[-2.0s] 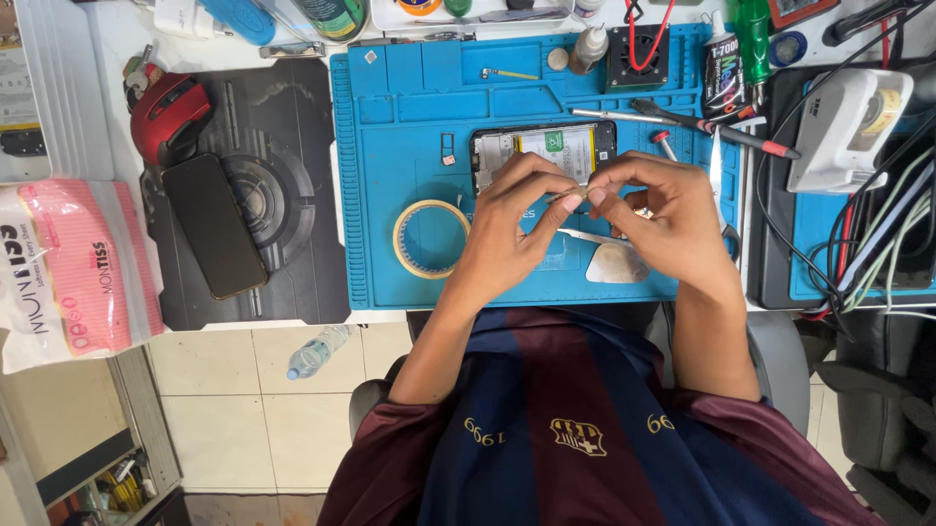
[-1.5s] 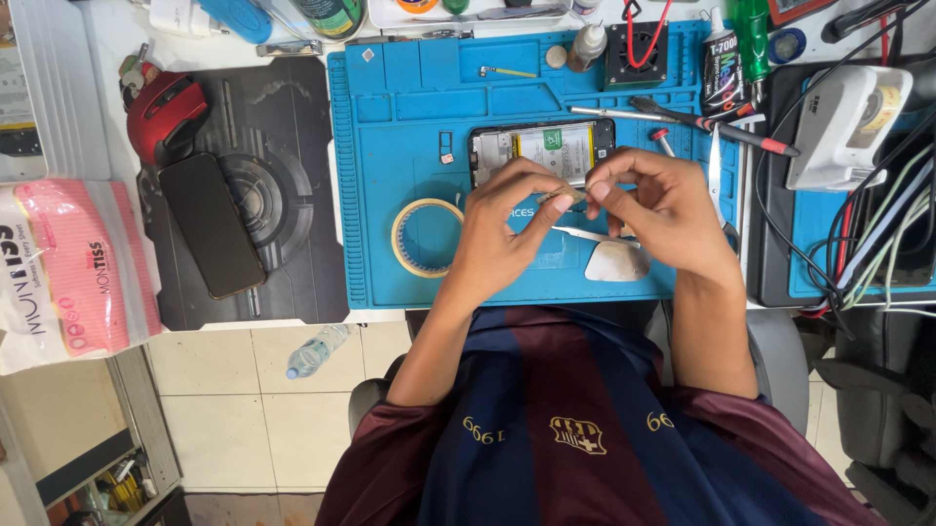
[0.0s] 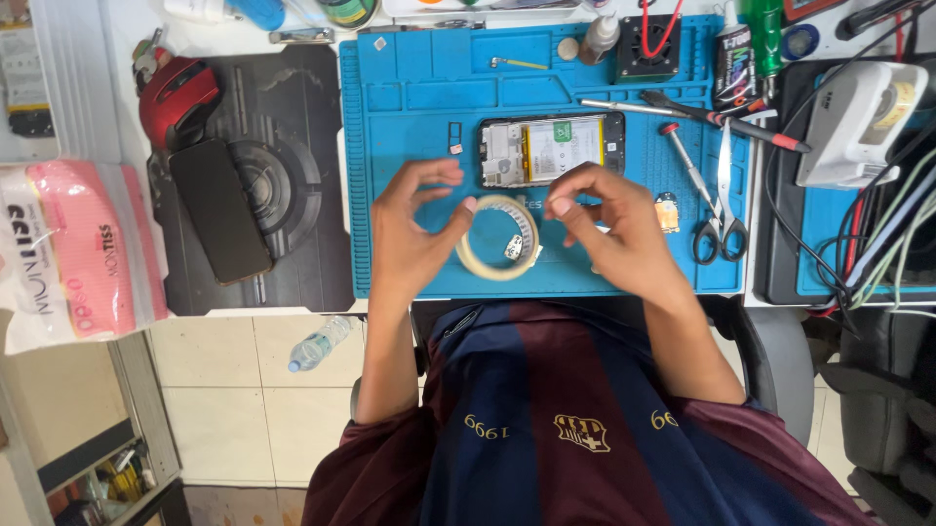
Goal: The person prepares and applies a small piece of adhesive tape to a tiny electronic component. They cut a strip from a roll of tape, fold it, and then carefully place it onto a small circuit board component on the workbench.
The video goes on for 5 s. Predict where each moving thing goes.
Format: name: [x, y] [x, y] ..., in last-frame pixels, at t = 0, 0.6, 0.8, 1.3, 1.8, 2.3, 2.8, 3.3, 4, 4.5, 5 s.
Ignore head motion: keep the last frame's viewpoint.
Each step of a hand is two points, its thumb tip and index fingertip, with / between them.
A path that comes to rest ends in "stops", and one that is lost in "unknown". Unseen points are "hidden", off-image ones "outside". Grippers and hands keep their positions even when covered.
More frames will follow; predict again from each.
roll of cream adhesive tape: [497, 238] [478, 244] [476, 247] [461, 253] [447, 246] [466, 237] [464, 237] [461, 241] [435, 235] [465, 249] [465, 249]
black-handled scissors: [722, 203] [722, 203] [722, 203] [722, 203] [722, 203] [724, 207] [717, 206] [720, 221] [768, 239] [858, 313] outside
small silver screwdriver with red cap: [692, 169] [692, 169] [692, 169] [692, 169] [692, 169] [692, 169] [690, 172] [695, 191] [682, 182] [656, 197] [727, 176]
black and red handled brush: [730, 123] [730, 123] [730, 123] [730, 123] [730, 123] [730, 123] [715, 120] [705, 137] [698, 151] [722, 148] [722, 148]
left hand: [473, 201]/[454, 164] [520, 249]/[484, 196] [510, 249]/[488, 210] [479, 255]/[484, 218] [452, 235]/[453, 201] [481, 218]/[485, 198] [483, 218]/[488, 198] [482, 219]/[488, 201] [493, 209]/[481, 174] [727, 241]/[743, 215] [768, 120]/[769, 106]
right hand: [554, 201]/[549, 196] [649, 166]/[646, 166] [668, 155]/[659, 154] [690, 181]/[686, 154] [741, 190]/[781, 182] [675, 242]/[747, 216] [698, 232]/[766, 214] [717, 246]/[821, 209] [735, 248]/[888, 219] [715, 254]/[874, 219] [815, 267]/outside

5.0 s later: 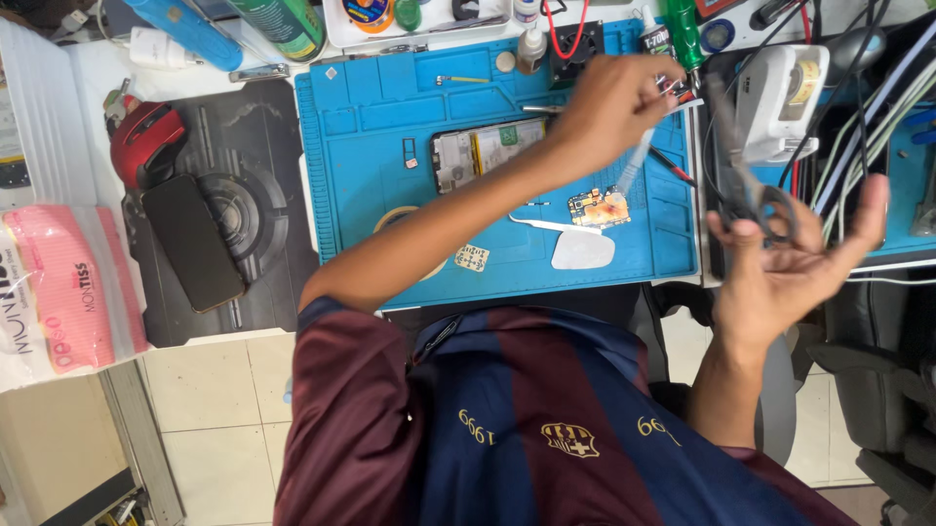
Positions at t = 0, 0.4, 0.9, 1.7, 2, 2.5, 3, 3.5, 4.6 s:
roll of cream adhesive tape: [409, 243] [409, 243] [409, 243] [415, 228] [414, 234] [435, 234] [445, 222] [444, 222] [437, 212]
black-handled scissors: [739, 172] [792, 172] [603, 149] [480, 161] [484, 173] [475, 169] [502, 157] [506, 154] [522, 213]
small silver screwdriver with red cap: [639, 150] [686, 187] [694, 173] stops
left hand: [676, 100]/[676, 88] [717, 133]/[696, 117] [613, 144]/[622, 130] [465, 231]/[406, 166] [466, 243]/[420, 192] [469, 245]/[463, 204] [467, 233]/[475, 184] [468, 233]/[473, 185] [450, 230]/[458, 167]
right hand: [737, 225]/[873, 202] [772, 235]/[915, 226] [627, 235]/[712, 152] [547, 216]/[504, 114] [528, 203]/[510, 117] [528, 190]/[515, 107] [536, 198]/[554, 101] [541, 214]/[525, 109] [566, 277]/[556, 146]

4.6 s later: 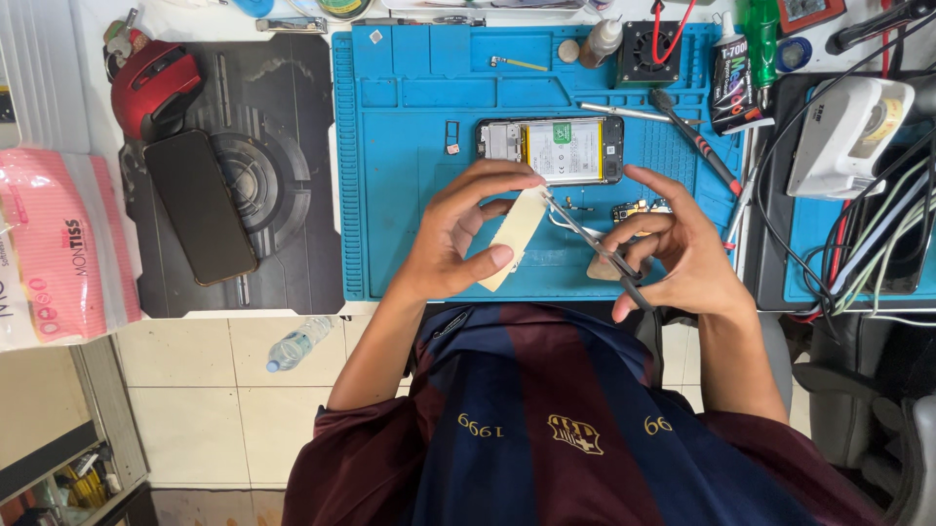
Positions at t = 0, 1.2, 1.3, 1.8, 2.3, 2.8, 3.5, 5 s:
roll of cream adhesive tape: [512, 240] [514, 243] [514, 243] [513, 248] [513, 247] [512, 247] [508, 246] [489, 268]
black-handled scissors: [594, 245] [599, 247] [599, 247] [604, 252] [600, 251] [596, 251] [590, 248] [642, 282]
left hand: [512, 252]/[530, 184] [515, 256]/[534, 192] [516, 255]/[535, 191] [506, 259]/[533, 196] [511, 261]/[533, 196] [506, 258]/[530, 193] [506, 259]/[525, 194] [492, 271]/[546, 252]
right hand: [613, 308]/[627, 167] [622, 305]/[622, 169] [622, 304]/[622, 169] [628, 317]/[622, 167] [625, 315]/[617, 172] [617, 311]/[618, 172] [611, 298]/[618, 172] [689, 322]/[620, 187]

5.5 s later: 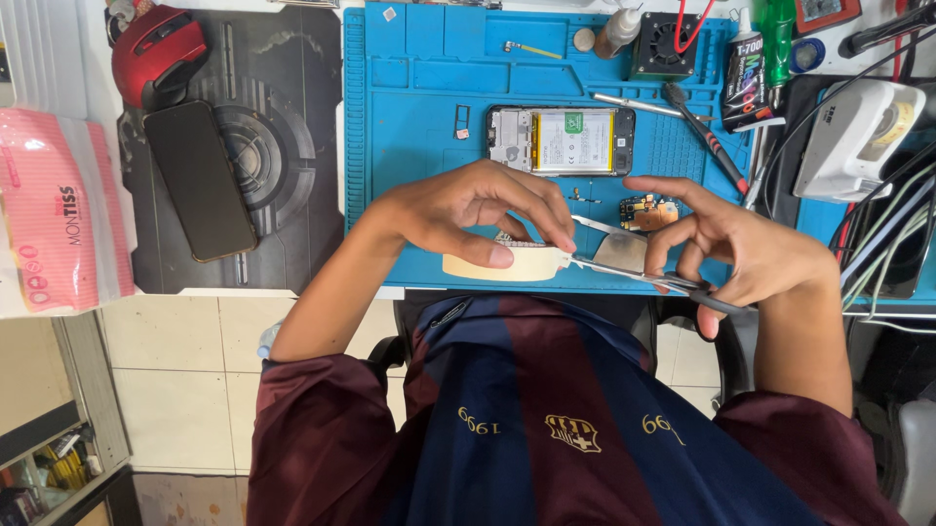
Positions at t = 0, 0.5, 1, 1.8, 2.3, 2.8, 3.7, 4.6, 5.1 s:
roll of cream adhesive tape: [505, 260] [507, 263] [506, 261] [503, 249] [534, 256] [537, 262] [550, 267] stops
black-handled scissors: [654, 281] [656, 281] [656, 279] [655, 275] [620, 276] [623, 274] [633, 188] [619, 187] [618, 192]
left hand: [506, 264]/[560, 250] [508, 265]/[565, 253] [506, 267]/[563, 253] [498, 250]/[559, 229] [514, 272]/[573, 210] [525, 281]/[571, 221] [555, 297]/[584, 218] [552, 291]/[579, 221] [545, 293]/[578, 223]
right hand: [693, 316]/[630, 184] [700, 309]/[629, 184] [707, 294]/[634, 184] [695, 315]/[644, 184] [638, 352]/[653, 189] [641, 350]/[676, 197] [606, 234]/[654, 121] [591, 232]/[629, 120] [599, 240]/[612, 138]

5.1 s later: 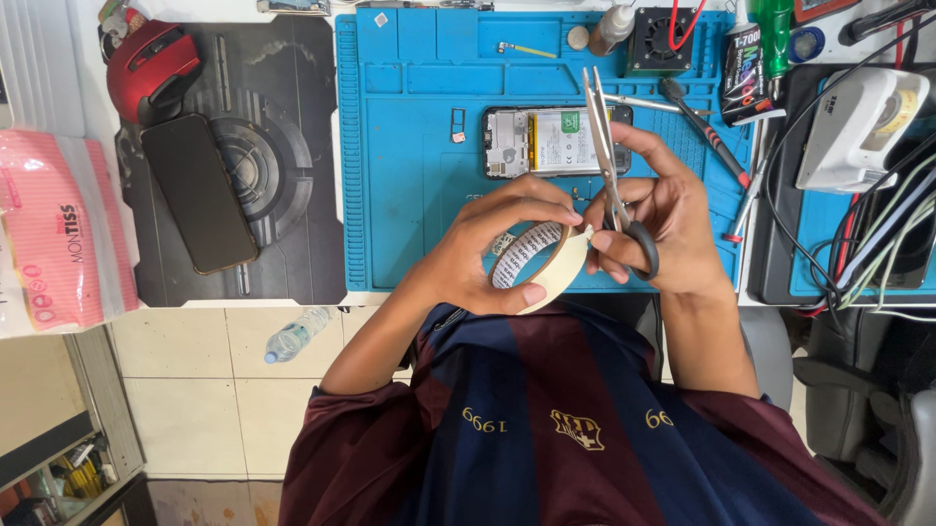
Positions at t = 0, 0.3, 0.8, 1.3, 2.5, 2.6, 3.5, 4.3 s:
roll of cream adhesive tape: [541, 266] [538, 268] [534, 269] [510, 252] [504, 247] [504, 247] [504, 248] [477, 230]
black-handled scissors: [611, 187] [607, 187] [609, 194] [617, 228] [594, 260] [594, 260] [594, 261] [604, 243]
left hand: [541, 291]/[571, 220] [535, 289]/[570, 223] [534, 286]/[568, 236] [491, 252]/[543, 202] [482, 249]/[532, 191] [482, 251]/[531, 193] [483, 253]/[527, 192] [472, 226]/[500, 172]
right hand: [594, 236]/[603, 132] [593, 241]/[600, 136] [590, 242]/[600, 144] [604, 280]/[623, 184] [598, 319]/[621, 228] [597, 318]/[620, 231] [598, 314]/[615, 230] [618, 295]/[648, 218]

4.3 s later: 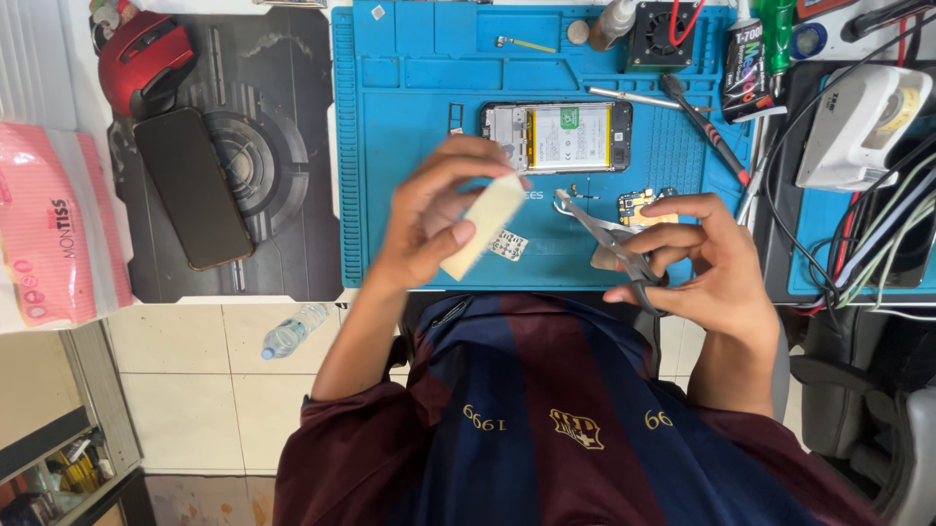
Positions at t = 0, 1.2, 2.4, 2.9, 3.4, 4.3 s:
roll of cream adhesive tape: [480, 228] [393, 191] stops
black-handled scissors: [607, 243] [611, 237] [714, 164] [711, 168] [713, 159] [713, 159]
small cut piece of tape: [562, 196] [539, 189] [557, 184] [671, 235] [619, 213] [626, 231]
left hand: [475, 225]/[503, 170] [536, 196]/[533, 180] [550, 191]/[550, 184] [655, 234]/[656, 236] [614, 216]/[611, 213] [624, 237]/[615, 227]
right hand: [621, 294]/[652, 218] [636, 272]/[655, 197] [692, 201]/[759, 159] [702, 215]/[745, 156] [719, 206]/[753, 183] [649, 211]/[681, 196]

